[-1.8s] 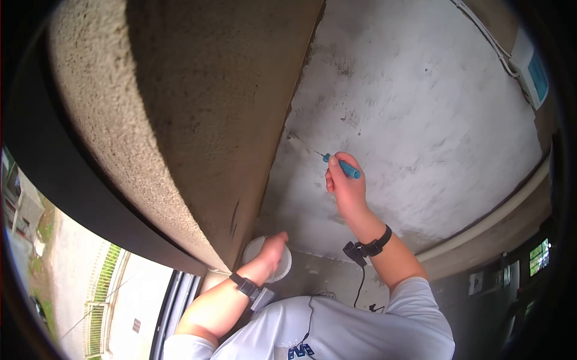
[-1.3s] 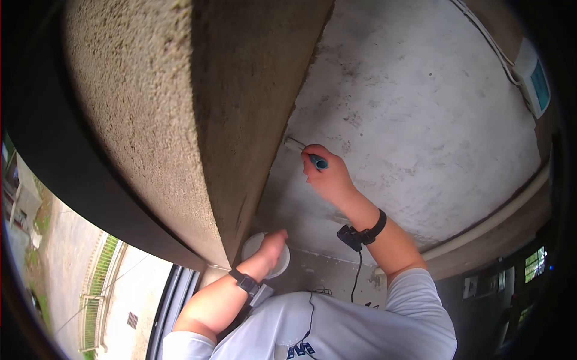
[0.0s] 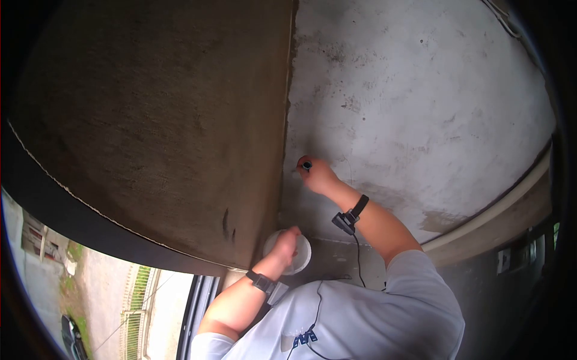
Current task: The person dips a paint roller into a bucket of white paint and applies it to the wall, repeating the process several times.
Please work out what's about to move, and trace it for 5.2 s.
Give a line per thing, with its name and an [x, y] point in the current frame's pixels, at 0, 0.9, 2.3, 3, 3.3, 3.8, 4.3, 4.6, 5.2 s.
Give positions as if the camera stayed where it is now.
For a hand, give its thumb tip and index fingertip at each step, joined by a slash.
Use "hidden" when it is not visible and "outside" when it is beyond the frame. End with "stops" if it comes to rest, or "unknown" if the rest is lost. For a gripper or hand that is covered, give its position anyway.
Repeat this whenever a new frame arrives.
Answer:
small paint roller with teal handle: [305, 166] [308, 144] [305, 178] [359, 157] [330, 168] [300, 151] [316, 169] [361, 167] [383, 184]
right hand: [301, 169]/[300, 166] [300, 146]/[298, 145] [298, 183]/[298, 180] [359, 160]/[358, 158] [325, 173]/[327, 169] [293, 156]/[293, 154] [316, 166]/[316, 165] [368, 161]/[367, 160] [387, 185]/[387, 181]

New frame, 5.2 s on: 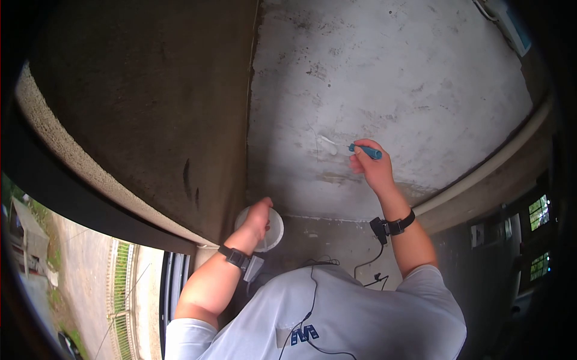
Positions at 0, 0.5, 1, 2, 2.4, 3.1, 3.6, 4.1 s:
small paint roller with teal handle: [352, 148] [336, 203] [362, 264] [368, 203] [369, 198] [359, 194] [327, 183] [336, 182]
small white paint bucket: [260, 229] [257, 229] [262, 231] [273, 222] [269, 219] [270, 220] [265, 218] [269, 213]
right hand: [357, 149]/[356, 145] [344, 197]/[340, 197] [364, 261]/[361, 263] [369, 213]/[370, 216] [366, 204]/[369, 208] [358, 200]/[361, 208] [327, 190]/[335, 195] [336, 189]/[342, 193]

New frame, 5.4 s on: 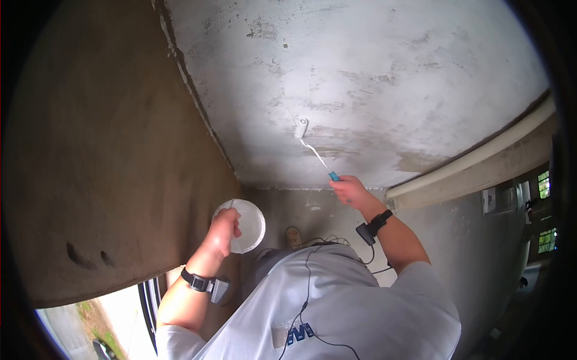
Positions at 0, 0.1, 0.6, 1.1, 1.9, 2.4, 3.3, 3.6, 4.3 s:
small paint roller with teal handle: [331, 174] [319, 172] [258, 165] [319, 176] [376, 277] [384, 287] [375, 219] [348, 210] [365, 188]
small white paint bucket: [240, 226] [241, 226] [231, 224] [238, 230] [249, 242] [251, 244] [241, 237] [241, 236] [241, 230]
right hand: [331, 181]/[340, 186] [319, 180]/[328, 185] [256, 175]/[266, 178] [319, 183]/[325, 187] [371, 283]/[371, 288] [379, 290]/[377, 295] [380, 232]/[387, 229] [355, 218]/[359, 217] [365, 201]/[365, 201]

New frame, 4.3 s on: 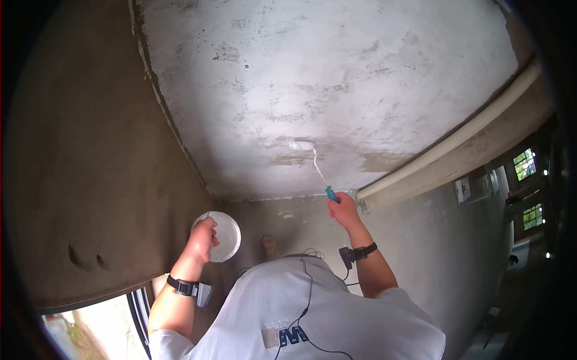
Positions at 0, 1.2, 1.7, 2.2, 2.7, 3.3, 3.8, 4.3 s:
small paint roller with teal handle: [328, 189] [325, 174] [306, 174] [315, 167] [342, 158] [304, 172] [307, 159] [303, 157]
right hand: [329, 200]/[330, 201] [329, 183]/[328, 184] [312, 177]/[310, 180] [324, 170]/[320, 173] [354, 168]/[348, 169] [311, 173]/[308, 174] [321, 161]/[315, 164] [313, 158]/[311, 163]

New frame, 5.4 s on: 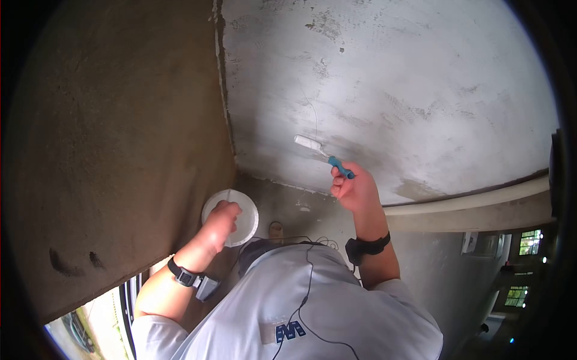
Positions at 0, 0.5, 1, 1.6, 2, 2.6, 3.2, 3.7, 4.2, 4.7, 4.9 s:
small paint roller with teal handle: [332, 160] [361, 167] [313, 161] [314, 164] [341, 164] [364, 157] [318, 156] [360, 146] [363, 145] [321, 149] [327, 141]
right hand: [345, 163]/[339, 165] [379, 179]/[370, 181] [323, 162]/[321, 164] [322, 163]/[317, 166] [355, 166]/[348, 164] [376, 156]/[369, 158] [327, 148]/[325, 150] [381, 139]/[374, 139] [381, 137]/[374, 138] [326, 138]/[325, 138] [336, 131]/[331, 131]

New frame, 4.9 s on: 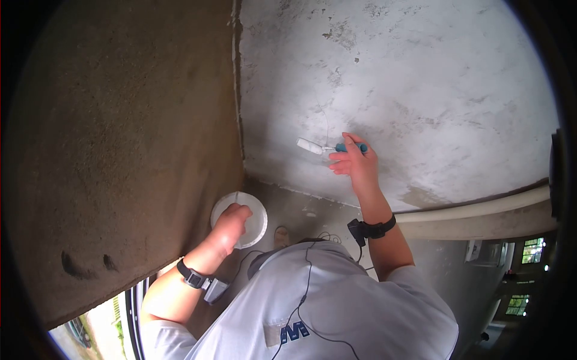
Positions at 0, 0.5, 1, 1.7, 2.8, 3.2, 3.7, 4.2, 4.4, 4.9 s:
small paint roller with teal handle: [339, 148] [370, 153] [337, 156] [340, 156] [310, 249] [282, 275] [282, 258] [277, 249] [275, 250] [281, 258]
small white paint bucket: [239, 220] [242, 225] [240, 222] [248, 219] [248, 230] [251, 240] [253, 242] [254, 243] [255, 244] [251, 242]
left hand: [248, 211]/[250, 214] [249, 212]/[251, 214] [245, 206]/[248, 208] [241, 201]/[247, 207] [246, 202]/[247, 211] [255, 213]/[256, 216] [264, 226]/[267, 228] [265, 230]/[266, 232] [265, 230]/[267, 231] [265, 228]/[266, 226]
right hand: [348, 138]/[343, 138] [382, 155]/[376, 149] [343, 155]/[339, 152] [346, 158]/[342, 152] [322, 269]/[317, 264] [289, 292]/[284, 284] [280, 263]/[280, 255] [281, 256]/[279, 250] [279, 258]/[277, 251] [286, 269]/[286, 259]

